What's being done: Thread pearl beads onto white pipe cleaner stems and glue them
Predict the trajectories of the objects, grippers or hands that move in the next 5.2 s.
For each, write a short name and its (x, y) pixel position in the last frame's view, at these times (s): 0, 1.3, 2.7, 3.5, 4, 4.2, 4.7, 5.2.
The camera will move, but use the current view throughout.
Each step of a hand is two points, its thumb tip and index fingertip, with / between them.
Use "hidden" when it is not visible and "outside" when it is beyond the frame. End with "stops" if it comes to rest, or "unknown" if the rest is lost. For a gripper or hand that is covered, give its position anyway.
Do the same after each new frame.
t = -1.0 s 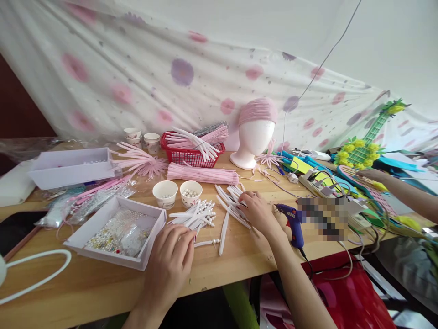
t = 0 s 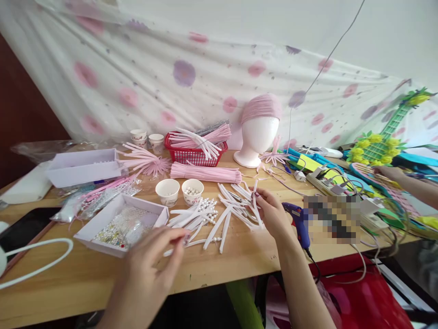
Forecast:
white pipe cleaner stems: (255, 201) (229, 211) (235, 234) (222, 245) (220, 245) (219, 245) (219, 245) (208, 256)
left hand: (186, 240)/(192, 240) (222, 227)/(227, 220) (213, 185)/(206, 182) (199, 221)/(198, 215) (194, 225)/(197, 220) (194, 228)/(195, 222) (201, 224)/(202, 225) (192, 228)/(197, 213)
right hand: (252, 191)/(250, 191) (225, 204)/(225, 214) (236, 222)/(221, 228) (210, 235)/(214, 254) (208, 237)/(215, 256) (208, 238)/(215, 256) (207, 236)/(212, 253) (201, 244)/(199, 277)

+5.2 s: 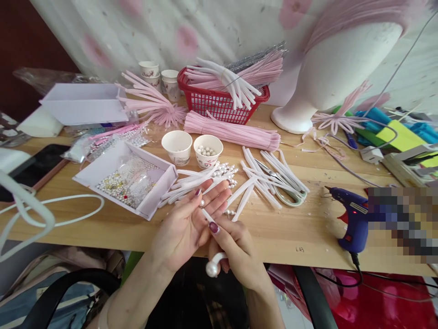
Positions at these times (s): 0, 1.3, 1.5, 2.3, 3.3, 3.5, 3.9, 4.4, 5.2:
white pipe cleaner stems: (216, 233) (221, 223) (220, 225) (222, 224) (229, 222) (227, 223) stops
left hand: (202, 194)/(210, 178) (176, 142)/(190, 141) (195, 140)/(193, 134) (189, 136)/(197, 136) (210, 191)/(204, 189) (206, 192)/(207, 191) (210, 196)/(203, 193) (206, 194)/(208, 200) (194, 189)/(206, 208)
right hand: (210, 220)/(202, 252) (216, 218)/(204, 225) (215, 218)/(202, 226) (216, 217)/(206, 227) (222, 217)/(211, 230) (220, 217)/(210, 232) (220, 217)/(209, 230) (219, 217)/(210, 232) (217, 218)/(220, 241)

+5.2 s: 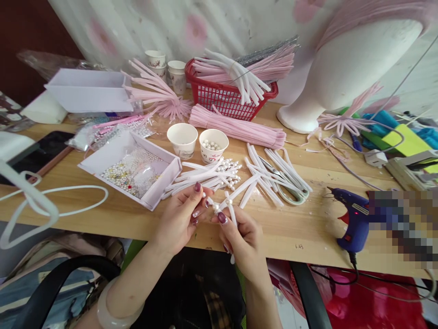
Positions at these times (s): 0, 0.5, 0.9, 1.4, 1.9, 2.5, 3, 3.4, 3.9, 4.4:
white pipe cleaner stems: (229, 219) (228, 219) (228, 218) (227, 216) (218, 222) (217, 222) (216, 224) (216, 224) (215, 222) (217, 219)
left hand: (201, 181)/(210, 201) (216, 190)/(215, 198) (217, 196)/(214, 200) (199, 192)/(200, 180) (204, 193)/(210, 178) (214, 186)/(212, 193) (215, 189)/(212, 199) (217, 189)/(214, 199) (216, 191)/(221, 196) (208, 187)/(223, 192)
right hand: (220, 212)/(222, 234) (219, 212)/(223, 236) (219, 213)/(216, 232) (224, 211)/(207, 226) (217, 215)/(215, 243) (217, 216)/(217, 246) (215, 218)/(204, 247) (215, 218)/(202, 247) (215, 217)/(206, 244) (217, 213)/(216, 241)

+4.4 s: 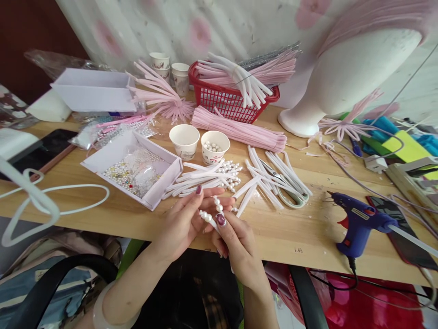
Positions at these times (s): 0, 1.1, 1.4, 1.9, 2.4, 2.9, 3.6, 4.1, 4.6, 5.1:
white pipe cleaner stems: (218, 220) (188, 213) (198, 211) (211, 222) (214, 225) (214, 227) (211, 223) stops
blue hot glue gun: (359, 220) (389, 231) (395, 233) (308, 249) (311, 254) (307, 260) (304, 256) (310, 260) (308, 258) (305, 256)
left hand: (210, 188)/(223, 194) (205, 195)/(211, 207) (196, 209)/(213, 214) (184, 223)/(216, 216) (184, 223)/(220, 215) (191, 225)/(216, 214) (186, 216)/(218, 214) (184, 219)/(219, 214) (187, 221)/(221, 213) (183, 222)/(218, 214)

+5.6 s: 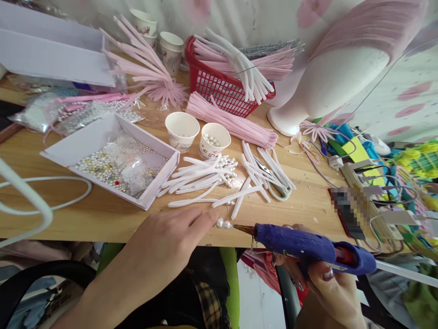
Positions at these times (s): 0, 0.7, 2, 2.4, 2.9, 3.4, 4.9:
white pipe cleaner stems: (216, 223) (214, 223) (197, 215) stops
blue hot glue gun: (313, 249) hidden (309, 238) (308, 239) (304, 243) (309, 241) (302, 240)
left hand: (184, 224)/(221, 213) (187, 222)/(222, 215) (208, 216)/(205, 229) (205, 216)/(203, 227) (205, 218)/(206, 226) (204, 217)/(205, 226) (205, 219)/(209, 226)

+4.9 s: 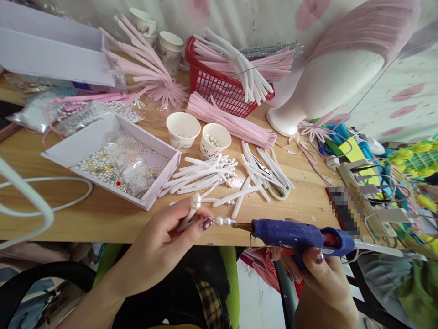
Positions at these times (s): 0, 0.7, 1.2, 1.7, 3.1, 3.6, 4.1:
white pipe cleaner stems: (198, 216) (201, 216) (204, 221) (217, 224) (231, 229) (251, 250) (243, 252)
blue hot glue gun: (302, 239) (312, 232) (350, 222) hidden (339, 206) stops
left hand: (207, 218)/(211, 225) (211, 217)/(210, 227) (230, 212)/(218, 222) (243, 216)/(228, 229) (153, 162)/(153, 172) (188, 177)/(180, 204) (210, 186)/(204, 218)
right hand: (310, 247)/(286, 271) (314, 233)/(277, 249) (339, 215)/(303, 221) unknown

